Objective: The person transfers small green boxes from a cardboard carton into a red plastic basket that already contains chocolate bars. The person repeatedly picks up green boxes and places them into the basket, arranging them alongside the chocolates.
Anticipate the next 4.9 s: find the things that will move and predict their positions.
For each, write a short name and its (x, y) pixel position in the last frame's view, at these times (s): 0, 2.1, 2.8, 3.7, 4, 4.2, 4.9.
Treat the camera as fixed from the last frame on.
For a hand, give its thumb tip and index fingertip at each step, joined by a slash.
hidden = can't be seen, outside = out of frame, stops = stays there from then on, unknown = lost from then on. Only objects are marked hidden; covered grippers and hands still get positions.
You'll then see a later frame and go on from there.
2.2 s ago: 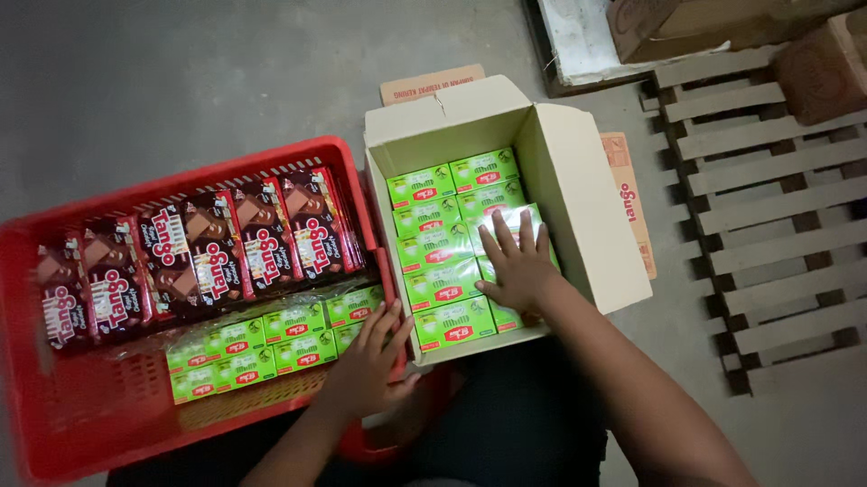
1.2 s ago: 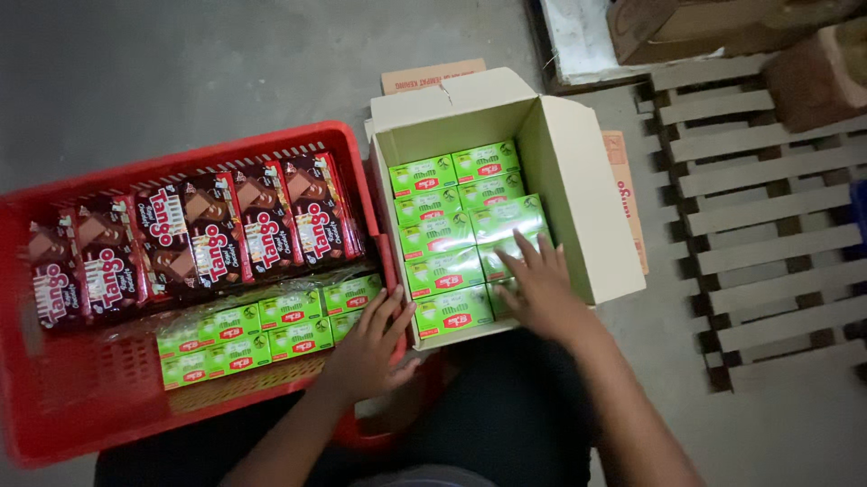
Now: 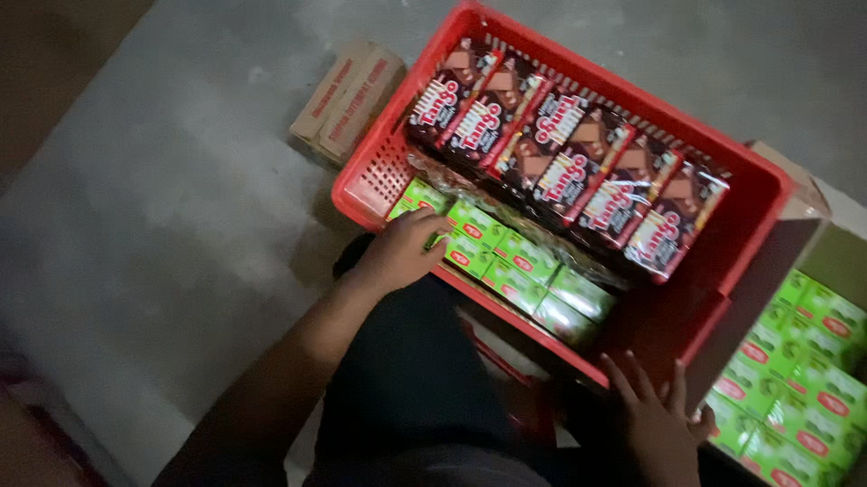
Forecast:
small green tea box: (467, 253) (555, 278) outside (842, 325) (799, 317) (806, 319) (807, 321)
left hand: (446, 248)/(453, 234) (528, 303)/(561, 263) outside (668, 450)/(729, 419) (679, 449)/(737, 424) (676, 448)/(735, 424) (673, 443)/(732, 421)
right hand: (616, 413)/(607, 361) (621, 409)/(624, 364) outside (843, 386)/outside (778, 361)/(812, 309) (763, 350)/(798, 312) (735, 347)/(783, 314)

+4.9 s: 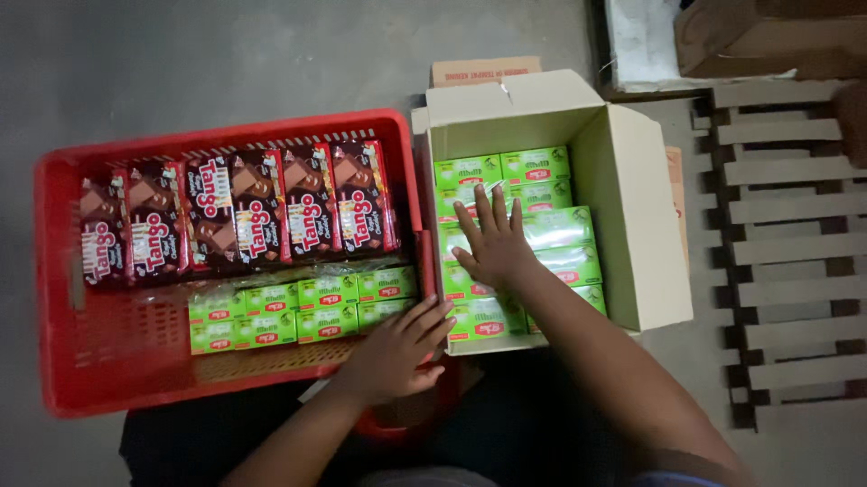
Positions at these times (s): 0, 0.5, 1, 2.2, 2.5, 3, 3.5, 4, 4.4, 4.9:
small green tea box: (270, 299) (270, 299) (270, 299) (273, 302) (271, 312) (243, 325) (371, 368) (517, 348) (591, 211) (545, 191)
left hand: (442, 373)/(456, 326) (440, 385)/(451, 337) (284, 380)/(290, 363) (266, 330)/(261, 330) (239, 348)/(251, 319) (211, 378)/(176, 322) (338, 438)/(330, 400) (473, 422)/(454, 327) (461, 374)/(440, 299) (461, 373)/(444, 296)
right hand: (453, 255)/(458, 208) (503, 336)/(500, 302) (419, 401)/(396, 374) (429, 417)/(400, 361) (446, 423)/(414, 360) (386, 415)/(362, 364) (408, 420)/(421, 375) (562, 411)/(543, 350) (619, 260)/(616, 211) (582, 222)/(564, 173)

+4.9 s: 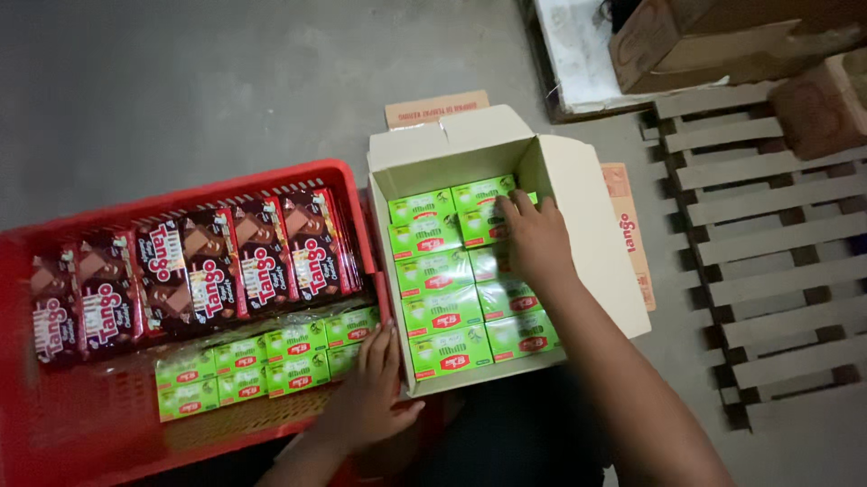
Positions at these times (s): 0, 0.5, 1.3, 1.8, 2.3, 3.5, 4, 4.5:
small green tea box: (297, 373) (297, 373) (297, 373) (297, 373) (297, 373) (297, 373) (297, 373) (266, 376)
left hand: (425, 413)/(400, 335) (427, 413)/(399, 335) (427, 413)/(399, 336) (414, 411)/(391, 342) (218, 449)/(226, 420) (283, 366)/(306, 339) (270, 371)/(285, 340) (231, 395)/(231, 374)
right hand: (528, 248)/(505, 204) (482, 259)/(485, 217) (476, 285)/(484, 238) (459, 410)/(451, 388) (364, 452)/(351, 423) (392, 455)/(358, 391) (398, 448)/(365, 390) (399, 449)/(373, 389)

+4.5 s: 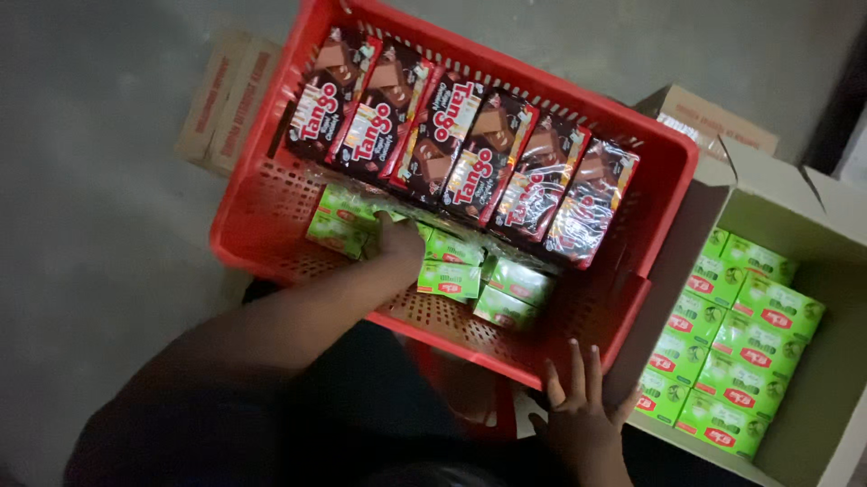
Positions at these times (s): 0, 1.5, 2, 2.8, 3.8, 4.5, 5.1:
small green tea box: (447, 279) (838, 454) (752, 259) (735, 243) stops
small green tea box: (455, 249) (455, 249) (455, 249) (455, 249) (455, 249) (455, 249) (451, 280)
left hand: (408, 273)/(409, 250) (622, 448)/(681, 409) (598, 422)/(653, 391) (605, 415)/(651, 393) (602, 422)/(657, 398) (468, 336)/(476, 311) (436, 306)/(453, 268)
right hand: (531, 428)/(547, 367) outside (729, 296)/(784, 269) (735, 287)/(765, 253) (743, 360)/(781, 333) (574, 428)/(577, 391) (567, 408)/(560, 382)

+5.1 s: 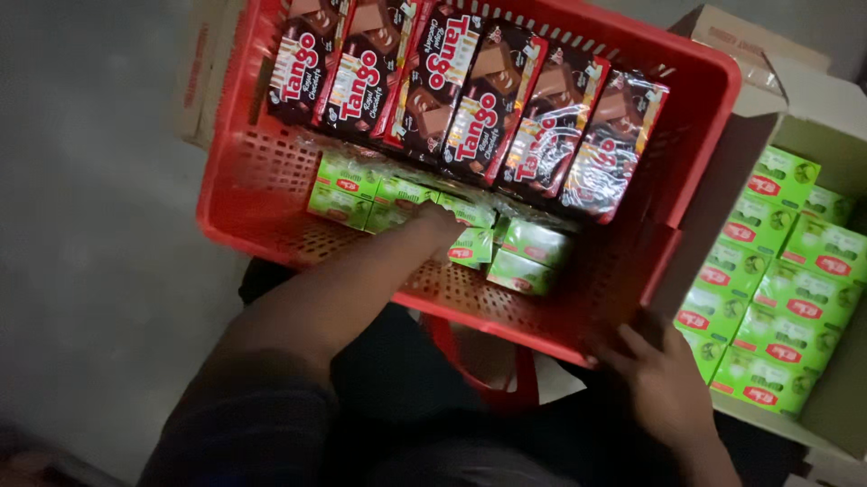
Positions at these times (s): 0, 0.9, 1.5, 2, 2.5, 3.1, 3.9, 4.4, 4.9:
small green tea box: (465, 243) (503, 261) (669, 439) outside outside outside (863, 199) outside outside
left hand: (450, 272)/(466, 231) (478, 297)/(496, 222) outside/(694, 425) (634, 393)/(678, 315) (641, 385)/(686, 316) (641, 381)/(687, 317) unknown
right hand: (597, 371)/(588, 344) (598, 368)/(593, 349) (687, 483)/(735, 427) outside outside outside (848, 245)/outside (824, 251)/outside (842, 343)/(821, 314)

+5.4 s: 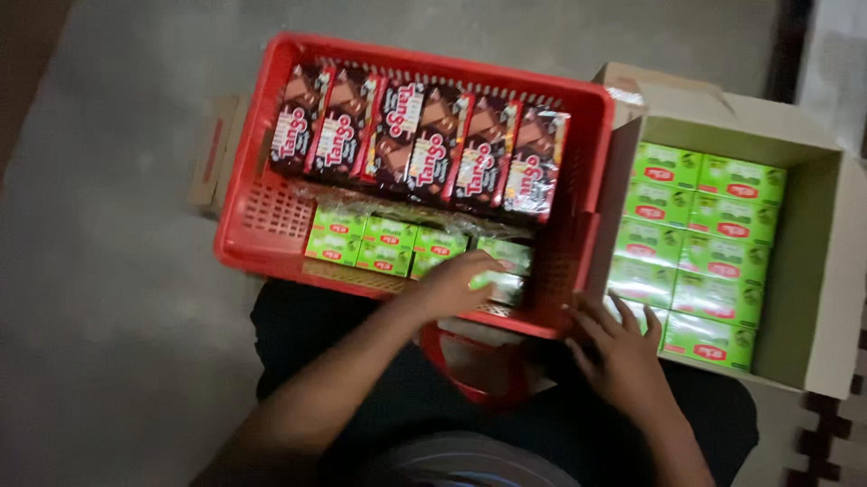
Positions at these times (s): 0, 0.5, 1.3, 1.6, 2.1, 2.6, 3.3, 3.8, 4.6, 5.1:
small green tea box: (501, 287) (501, 287) (496, 286) (494, 282) (464, 248) (521, 309) (663, 333) (637, 326) stops
left hand: (493, 294)/(508, 276) (477, 282)/(482, 268) (477, 302)/(472, 268) (478, 295)/(469, 260) (447, 257)/(452, 232) (480, 312)/(504, 259) (591, 355)/(607, 324) (592, 362)/(619, 325) (580, 347)/(592, 312) (461, 282)/(468, 271)
right hand: (571, 351)/(570, 315) (554, 351)/(547, 331) (568, 353)/(551, 331) (563, 351)/(545, 321) (552, 345)/(557, 338) (548, 360)/(556, 290) (688, 389)/(702, 323) (657, 346)/(664, 315) (696, 348)/(715, 310) (567, 360)/(566, 317)

